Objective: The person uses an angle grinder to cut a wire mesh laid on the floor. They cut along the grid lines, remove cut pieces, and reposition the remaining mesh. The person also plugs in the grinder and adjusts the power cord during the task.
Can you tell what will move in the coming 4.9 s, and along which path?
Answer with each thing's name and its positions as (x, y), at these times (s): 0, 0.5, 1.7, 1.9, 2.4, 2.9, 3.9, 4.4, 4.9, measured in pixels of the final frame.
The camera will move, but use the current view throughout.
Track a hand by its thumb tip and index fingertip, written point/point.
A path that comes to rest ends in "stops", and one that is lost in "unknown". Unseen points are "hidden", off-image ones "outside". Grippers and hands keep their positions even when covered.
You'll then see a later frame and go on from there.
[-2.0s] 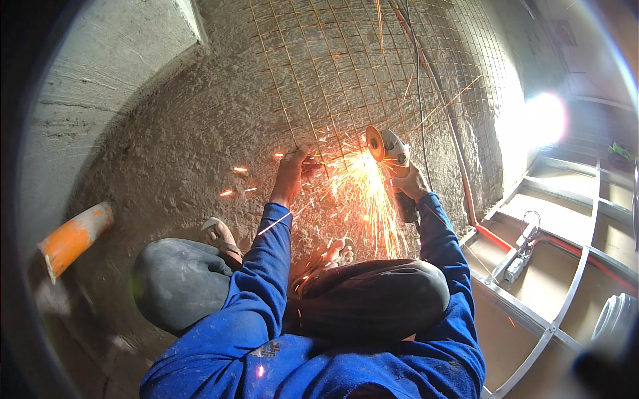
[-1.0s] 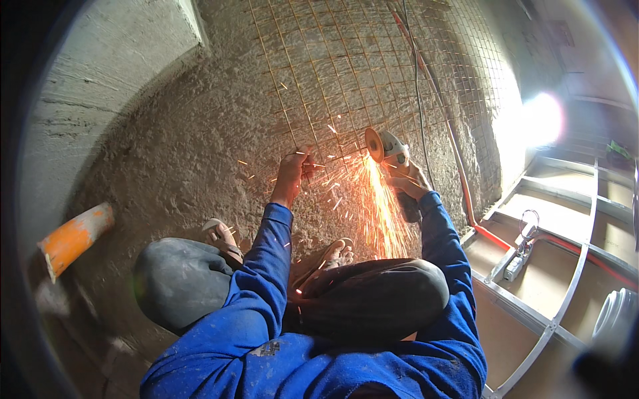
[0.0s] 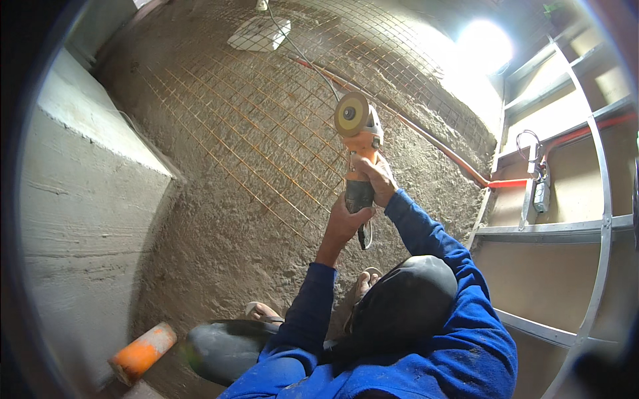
orange angle grinder: (360, 160) (378, 156) (430, 181) (430, 186) stops
left hand: (372, 209)/(363, 200) (384, 204)/(378, 193) (248, 201)/(250, 207) (250, 202)/(252, 206) (251, 198)/(251, 201) (244, 192)/(230, 197) (256, 297)/(248, 287) (102, 131)/(107, 140) (142, 151)/(145, 156)
right hand: (362, 154)/(357, 151) (393, 145)/(377, 145) (416, 186)/(426, 188) (417, 189)/(427, 194) (414, 190)/(431, 196) (427, 183)/(444, 181) (403, 319)/(403, 314) (337, 185)/(362, 173) (261, 76)/(283, 81)

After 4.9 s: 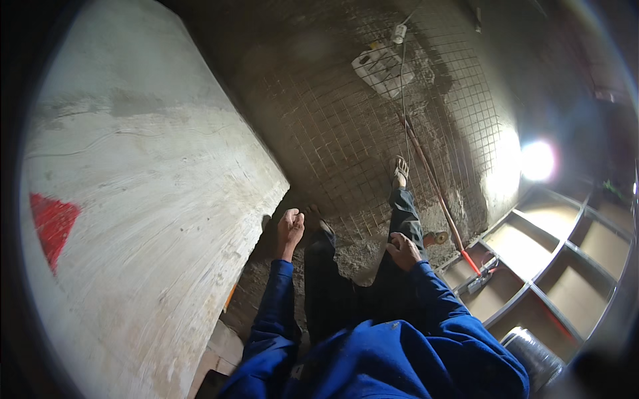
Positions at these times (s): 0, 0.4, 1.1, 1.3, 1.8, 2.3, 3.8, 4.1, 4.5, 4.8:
narrow strip of rusty wire mesh: (312, 150) (312, 150) (305, 151) (303, 147) (301, 153) (292, 123) (319, 125) (333, 139) stops
left hand: (299, 213)/(297, 211) (305, 187)/(304, 192) (303, 160)/(303, 165) (306, 160)/(307, 166) (319, 166)/(307, 170) (330, 168)/(318, 171) (328, 164)/(314, 163) (325, 162)/(312, 163) (315, 137)/(296, 134) (319, 136)/(298, 137)
right hand: (388, 247)/(393, 235) (389, 214)/(390, 209) (379, 200)/(376, 196) (377, 197)/(374, 193) (379, 193)/(374, 190) (318, 143)/(319, 138) (307, 126)/(306, 122) (339, 111)/(342, 108) (337, 105)/(339, 106) (331, 106)/(334, 110)

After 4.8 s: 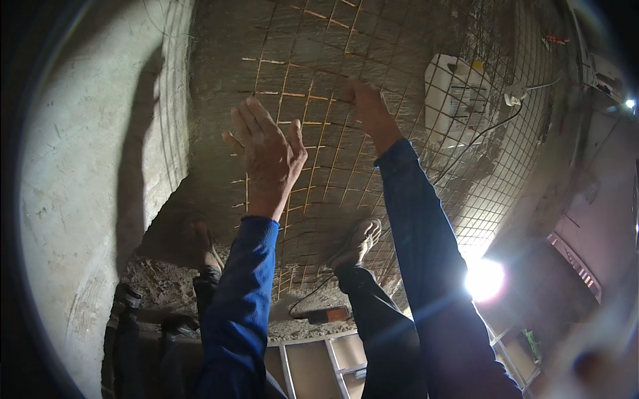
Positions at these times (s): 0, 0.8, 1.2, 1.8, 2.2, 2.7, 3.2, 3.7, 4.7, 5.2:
narrow strip of rusty wire mesh: (298, 115) (302, 73) (316, 50) (299, 57) (308, 45) (287, 105) (290, 113) (294, 110) (297, 131) (280, 150)
left hand: (292, 124)/(252, 102) (275, 120)/(245, 98) (259, 97)/(240, 85) (250, 94)/(243, 94) (282, 119)/(250, 118) (264, 90)/(241, 93) (268, 84)/(229, 84) (299, 113)/(248, 106) (314, 115)/(258, 104) (272, 94)/(234, 78)
right hand: (347, 83)/(345, 92) (353, 89)/(347, 92) (349, 98)/(363, 85) (356, 98)/(379, 68) (360, 94)/(376, 65) (361, 93)/(377, 67) (369, 94)/(385, 69) (367, 94)/(383, 65) (372, 81)/(387, 60) (368, 84)/(381, 68)

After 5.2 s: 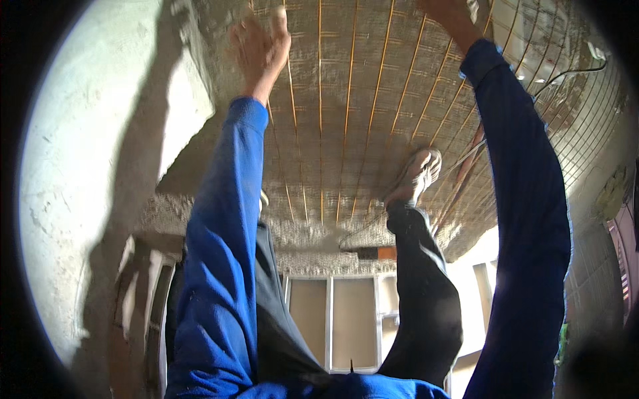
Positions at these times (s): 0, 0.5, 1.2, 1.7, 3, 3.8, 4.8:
narrow strip of rusty wire mesh: (318, 70) (324, 103) outside outside outside hidden hidden
left hand: (290, 10)/(245, 5) (285, 17)/outside (298, 17)/(266, 7) (236, 27)/(234, 24) (391, 35)/(395, 7) unknown
right hand: outside (424, 7)/outside (339, 205)/(344, 194) (328, 215)/(331, 219) (308, 203)/(298, 212) (379, 203)/(364, 206) unknown

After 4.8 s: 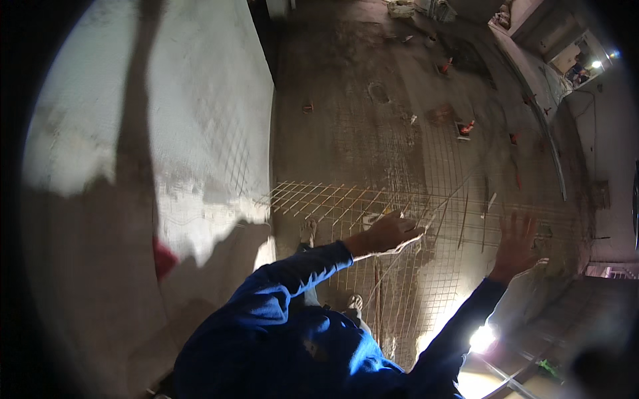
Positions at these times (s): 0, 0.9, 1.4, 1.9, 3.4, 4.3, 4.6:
narrow strip of rusty wire mesh: (374, 207) (359, 177) (318, 111) (335, 74) (412, 78) (412, 78) hidden
left hand: (410, 240)/(421, 229) (367, 164)/(374, 165) (333, 86)/(335, 84) (329, 35)/(326, 36) (342, 58)/(342, 61) (389, 128)/(392, 133) (361, 125)/(362, 129)
right hand: (546, 253)/(533, 219) (424, 268)/(409, 255) (377, 166)/(374, 159) (384, 88)/(382, 84) (326, 97)/(325, 105) (249, 164)/(249, 164) (248, 165)/(247, 165)

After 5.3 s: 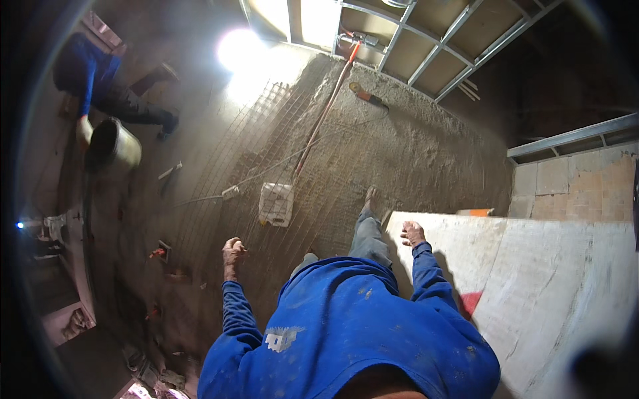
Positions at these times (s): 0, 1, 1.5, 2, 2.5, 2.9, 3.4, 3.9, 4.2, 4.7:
orange angle grinder: (364, 95) (364, 95) (364, 95) (364, 95) (364, 95) (364, 98) (375, 69) (365, 61) (354, 63) (355, 98)
black grinder power cord: (305, 150) (305, 150) (305, 150) (305, 150) (305, 150) (305, 150) (357, 134) (342, 168) (348, 176) (346, 175)
left hand: (239, 243)/(239, 239) (321, 195)/(323, 197) (388, 165)/(380, 172) (395, 128)/(390, 132) (403, 115)/(399, 119) (401, 108)/(397, 112) (384, 108)/(392, 106) (340, 135)/(334, 133) (339, 163)/(340, 160) (349, 174)/(352, 173)
right hand: (403, 222)/(403, 224) (427, 113)/(428, 113) (424, 97)/(425, 99) (406, 75)/(405, 76) (384, 102)/(382, 95) (371, 106)/(371, 101) (388, 76)/(389, 78) (373, 69)/(371, 73) (364, 69)/(359, 72) (366, 100)/(370, 106)

